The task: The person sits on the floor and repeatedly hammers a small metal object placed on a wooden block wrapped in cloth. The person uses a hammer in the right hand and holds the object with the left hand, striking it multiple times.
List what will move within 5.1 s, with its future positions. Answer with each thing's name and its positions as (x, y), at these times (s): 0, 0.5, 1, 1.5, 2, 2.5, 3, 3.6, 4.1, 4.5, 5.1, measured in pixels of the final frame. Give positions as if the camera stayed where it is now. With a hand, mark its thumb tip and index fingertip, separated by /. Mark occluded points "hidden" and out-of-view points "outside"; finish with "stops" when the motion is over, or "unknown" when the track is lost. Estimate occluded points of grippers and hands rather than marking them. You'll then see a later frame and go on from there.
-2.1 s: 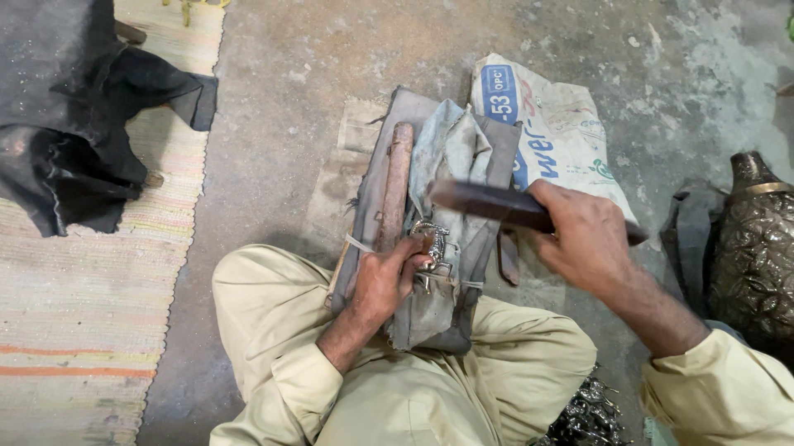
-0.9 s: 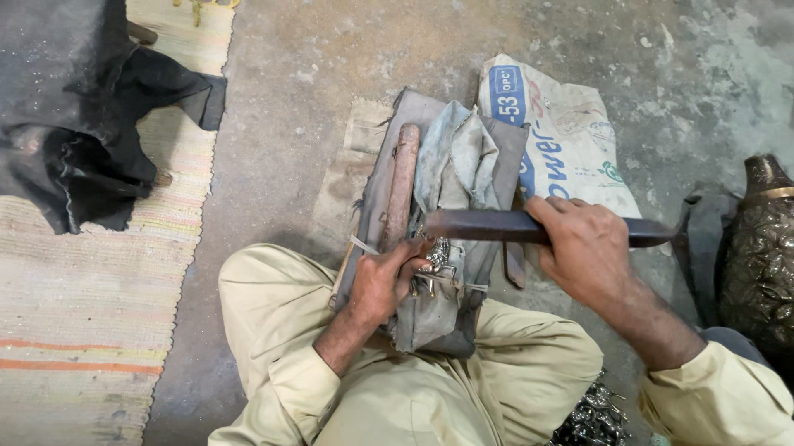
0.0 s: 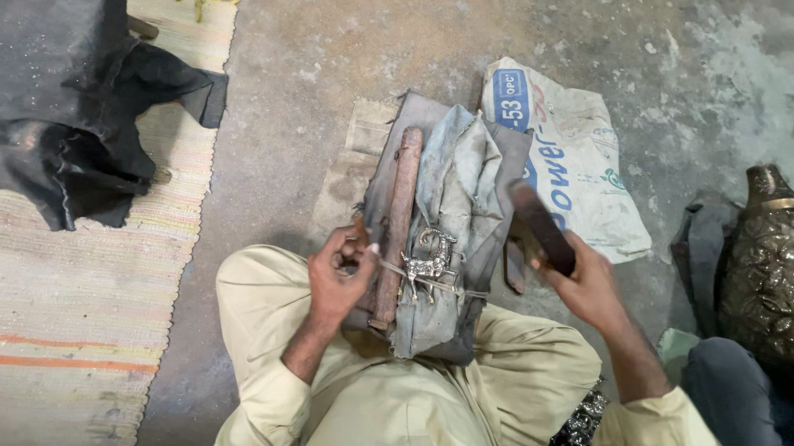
dark wooden hammering stick: (546, 233) (478, 393) (478, 393) (478, 393) (478, 393) (478, 393) (478, 393) (478, 393) (478, 393) (478, 393) (471, 347)
small silver deer figurine: (428, 265) (428, 265) (426, 282) (440, 277) (443, 278) (455, 261) (437, 255) (428, 263) (432, 257) (440, 253) (440, 253)
small orange-brown chisel: (360, 235) (387, 282) (386, 301) (387, 317) (390, 310) (389, 309) (413, 250) (381, 260) (353, 241) (333, 226) (399, 234)
thin gray strap: (422, 280) (428, 283) (410, 295) (401, 303) (398, 301) (408, 297) (429, 242) (431, 254) (411, 251) (412, 263) (459, 276)
left hand: (368, 247)/(367, 238) (394, 294)/(390, 266) (388, 307)/(392, 279) (388, 322)/(395, 302) (382, 316)/(394, 294) (386, 310)/(396, 291) (418, 253)/(422, 228) (390, 281)/(387, 241) (356, 247)/(346, 229) (324, 236)/(336, 221) (408, 265)/(405, 240)
right hand: (538, 271)/(551, 259) (486, 286)/(488, 270) (433, 260)/(441, 236) (453, 261)/(465, 255) (474, 278)/(469, 266) (474, 262)/(477, 241) (446, 266)/(455, 242) (415, 297)/(453, 237) (405, 283)/(449, 245) (431, 291)/(474, 253) (470, 336)/(466, 324)

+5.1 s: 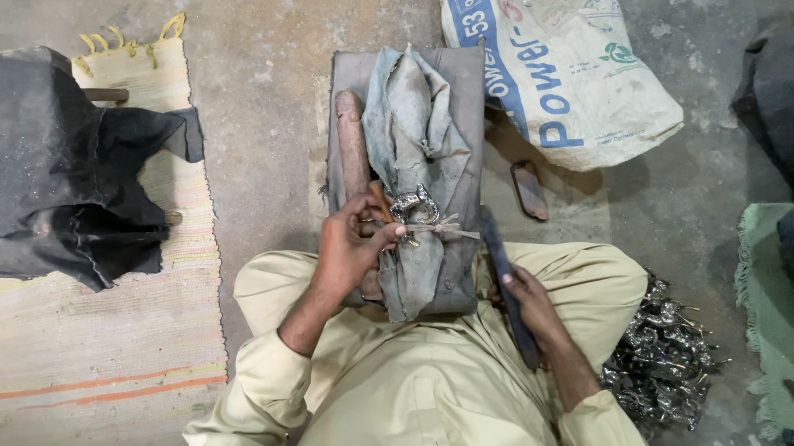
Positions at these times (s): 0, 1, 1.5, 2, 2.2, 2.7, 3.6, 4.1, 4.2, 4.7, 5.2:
dark wooden hammering stick: (509, 287) (500, 272) (532, 223) (538, 239) (538, 240) (540, 231) (536, 221) (522, 223) (548, 232) (547, 244) (544, 247)
small orange-brown chisel: (381, 202) (370, 193) (411, 206) (417, 220) (418, 219) (412, 222) hidden hidden hidden hidden hidden
thin gray strap: (419, 228) (335, 248) stops
left hand: (399, 229)/(390, 205) (387, 209)/(386, 193) (412, 229)/(418, 206) (411, 236)/(419, 214) (410, 235)/(415, 214) (401, 235)/(413, 214) (400, 236)/(412, 223) (397, 238)/(410, 224) (398, 241)/(413, 223) (407, 251)/(419, 236) (408, 250)/(420, 237)
right hand: (504, 277)/(499, 266) (486, 285)/(479, 268) (514, 247)/(533, 219) (543, 247)/(539, 212) (544, 249)/(536, 215) (548, 236)/(536, 206) (549, 223)/(529, 196) (544, 227)/(522, 201) (539, 220)/(515, 201) (529, 228)/(514, 220) (536, 231)/(518, 219)

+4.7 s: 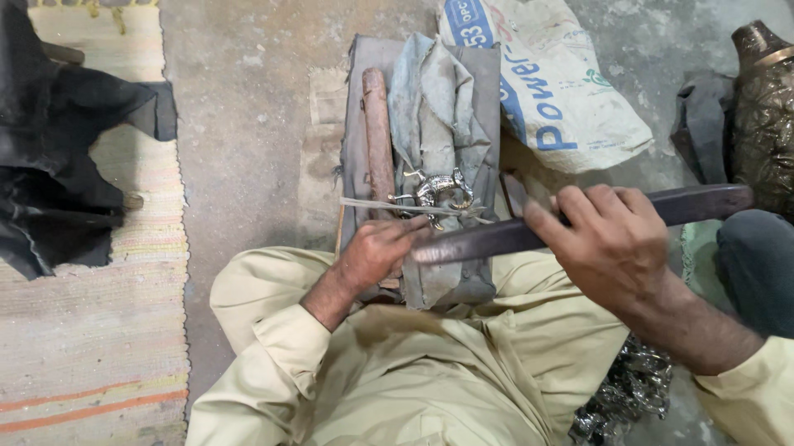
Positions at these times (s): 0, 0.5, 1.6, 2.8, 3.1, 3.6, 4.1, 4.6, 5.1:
dark wooden hammering stick: (581, 225) (571, 231) (537, 209) (558, 181) (560, 193) (554, 212) (570, 218) (529, 200) (539, 160)
small silver deer figurine: (437, 188) (437, 188) (431, 191) (436, 188) (430, 191) (439, 190) (439, 190) (433, 201) (432, 208)
small orange-brown chisel: hidden hidden (434, 197) (433, 202) (428, 211) (427, 194) (427, 177) (426, 160) (445, 171)
left hand: (408, 246)/(426, 229) (409, 246)/(425, 231) (438, 215)/(431, 192) (413, 219)/(426, 197) (413, 221)/(424, 202) (406, 236)/(423, 220) (408, 235)/(426, 221) (427, 184)/(426, 157) (441, 192)/(442, 164)
right hand: (554, 214)/(542, 205) (556, 219)/(540, 207) (523, 224)/(539, 195) (565, 197)/(559, 169) (563, 192)/(560, 165) (561, 207)/(549, 184) (562, 224)/(545, 196) (514, 230)/(517, 212) (537, 178)/(550, 162)

